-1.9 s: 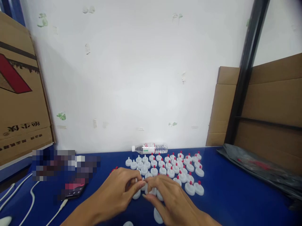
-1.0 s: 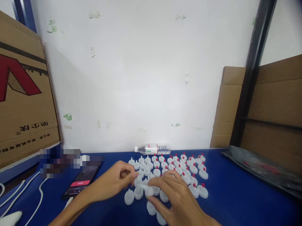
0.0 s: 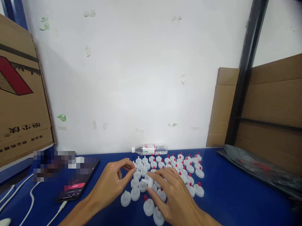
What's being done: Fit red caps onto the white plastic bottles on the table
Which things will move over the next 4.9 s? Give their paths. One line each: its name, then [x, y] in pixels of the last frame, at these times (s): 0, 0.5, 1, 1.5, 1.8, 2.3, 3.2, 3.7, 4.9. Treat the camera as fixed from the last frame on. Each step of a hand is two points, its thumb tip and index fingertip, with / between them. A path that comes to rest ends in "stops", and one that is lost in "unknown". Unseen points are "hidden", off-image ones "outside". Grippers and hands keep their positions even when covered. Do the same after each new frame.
white plastic nozzle lid: [149, 207] [149, 207] [149, 207] [149, 207] [149, 207] [155, 204] hidden hidden hidden
white plastic nozzle lid: [150, 181] [149, 181] [148, 185] [146, 181] [138, 190] [144, 216] hidden hidden hidden
white nozzle lid with red cap: [159, 217] [159, 217] [159, 217] [159, 217] [159, 215] [160, 212] [165, 219] [172, 210] hidden
left hand: [136, 168]/[136, 172] [145, 176]/[145, 176] [148, 177]/[144, 199] [140, 171]/[133, 189] [135, 179]/[127, 194] [143, 196]/[139, 210] [132, 174]/[126, 190] [132, 173]/[126, 188] [116, 175]/[115, 178]
right hand: [152, 188]/[147, 175] [153, 186]/[147, 173] [153, 192]/[144, 178] [146, 195]/[147, 166] [148, 211]/[137, 180] [148, 205]/[142, 176] [162, 197]/[158, 196] [155, 185]/[150, 169] [157, 183]/[154, 173]

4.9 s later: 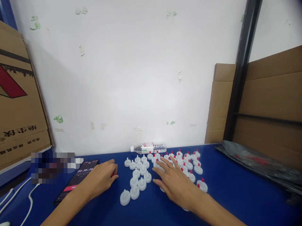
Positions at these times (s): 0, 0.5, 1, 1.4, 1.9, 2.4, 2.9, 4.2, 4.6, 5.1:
white plastic nozzle lid: [148, 178] [148, 178] [152, 183] [149, 186] [150, 183] [149, 185] [150, 183] hidden hidden hidden
white plastic nozzle lid: [142, 185] [142, 185] [142, 185] [142, 185] [142, 185] [142, 185] [142, 185] [142, 185] [141, 186] [149, 188]
small red cap: hidden hidden hidden hidden hidden hidden hidden hidden [130, 171] [136, 176]
left hand: [115, 175]/[114, 178] [125, 168]/[126, 172] [137, 176]/[140, 174] [140, 186]/[146, 185] [142, 182]/[142, 186] [144, 185]/[140, 199] [128, 166]/[127, 175] [125, 172]/[127, 174] [128, 172]/[130, 174] [139, 182]/[145, 185]
right hand: [155, 181]/[152, 171] [150, 190]/[146, 181] [152, 188]/[148, 187] [150, 193]/[147, 195] [153, 188]/[148, 189] [157, 192]/[150, 199] [151, 186]/[144, 186] [146, 206]/[137, 181] [144, 208]/[137, 186] [149, 193]/[147, 192]

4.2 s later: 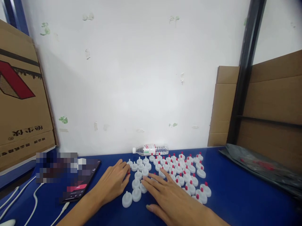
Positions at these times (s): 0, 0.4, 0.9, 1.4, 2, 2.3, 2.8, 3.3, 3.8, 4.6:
white plastic nozzle lid: [143, 188] [144, 188] [152, 191] [149, 185] [152, 193] [151, 195] [155, 194] hidden hidden hidden
small red cap: hidden [132, 173] [138, 178] [145, 184] hidden hidden hidden hidden hidden hidden
left hand: [127, 173]/[129, 176] [130, 173]/[133, 175] [142, 184]/[147, 187] [140, 182]/[143, 188] [127, 166]/[130, 170] [116, 163]/[116, 168] [119, 166]/[117, 170] [121, 171]/[120, 173] [122, 170]/[124, 173] [140, 187]/[142, 193]
right hand: [148, 209]/[140, 183] [146, 210]/[140, 188] [151, 196]/[149, 194] [159, 194]/[153, 201] [152, 202]/[144, 190] [150, 205]/[143, 188] [151, 200]/[146, 194] [154, 189]/[152, 184] [144, 208]/[139, 189] [141, 222]/[137, 199]

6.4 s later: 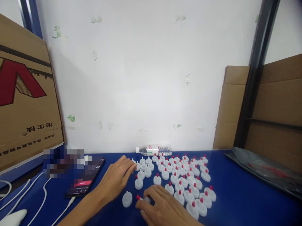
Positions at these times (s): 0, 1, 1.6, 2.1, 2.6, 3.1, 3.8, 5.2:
white plastic nozzle lid: [127, 200] [127, 200] [129, 200] [155, 182] [157, 185] [155, 192] [142, 199] hidden
small red cap: [138, 197] hidden hidden hidden [152, 192] hidden hidden hidden
left hand: [135, 166]/[136, 174] [134, 172]/[136, 174] [131, 198]/[130, 197] [152, 180]/[152, 181] [152, 183]/[155, 185] [153, 186]/[148, 203] [143, 175]/[136, 194] [123, 170]/[122, 171]
right hand: [143, 208]/[138, 205] [151, 205]/[143, 193] [149, 205]/[144, 195] [154, 188]/[151, 176] [155, 187]/[150, 177] [152, 195]/[151, 182] [146, 208]/[146, 199] [154, 192]/[151, 178]

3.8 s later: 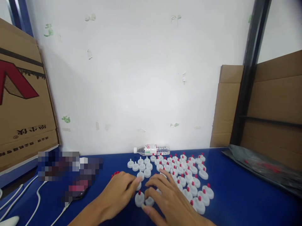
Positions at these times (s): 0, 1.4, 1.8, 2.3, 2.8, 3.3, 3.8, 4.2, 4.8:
white plastic nozzle lid: [137, 185] [137, 185] [137, 185] [137, 186] [136, 184] [139, 188] [140, 191] [138, 199] [143, 200]
small red cap: hidden hidden hidden [134, 176] hidden hidden hidden hidden [142, 193]
left hand: [141, 175]/[134, 195] [120, 171]/[120, 173] [122, 168]/[124, 171] [138, 178]/[143, 176] [135, 175]/[142, 178] [137, 176]/[141, 181] [139, 184]/[142, 192] [131, 192]/[134, 203] [144, 194]/[143, 204]
right hand: [144, 209]/[144, 200] [153, 192]/[149, 179] [161, 181]/[155, 172] [158, 181]/[154, 177] [155, 184]/[150, 185] [154, 188]/[150, 192] [153, 190]/[150, 194] [152, 193]/[148, 196] [151, 194]/[154, 198]

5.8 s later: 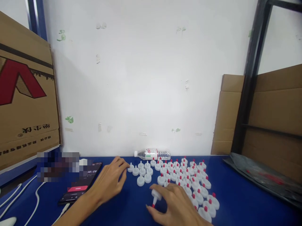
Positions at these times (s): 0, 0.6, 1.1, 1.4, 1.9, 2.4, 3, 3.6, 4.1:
white plastic nozzle lid: [141, 181] [139, 184] [150, 186] [157, 187] [154, 193] [155, 193] [154, 193] [150, 188] [146, 195]
small red cap: [153, 205] [153, 201] [158, 192] hidden hidden hidden hidden hidden hidden
left hand: [125, 169]/[130, 170] [138, 181]/[141, 183] [145, 186]/[149, 189] [132, 167]/[136, 167] [117, 179]/[120, 176] [125, 171]/[124, 174] [149, 190]/[152, 191] [147, 179]/[147, 189] [137, 176]/[139, 182]
right hand: [152, 206]/[150, 188] [150, 205]/[151, 203] [150, 203]/[148, 180] [156, 191]/[151, 181] [153, 197]/[147, 187] [153, 198]/[147, 185] [151, 200]/[147, 184] [149, 199]/[148, 179] [148, 210]/[143, 186]

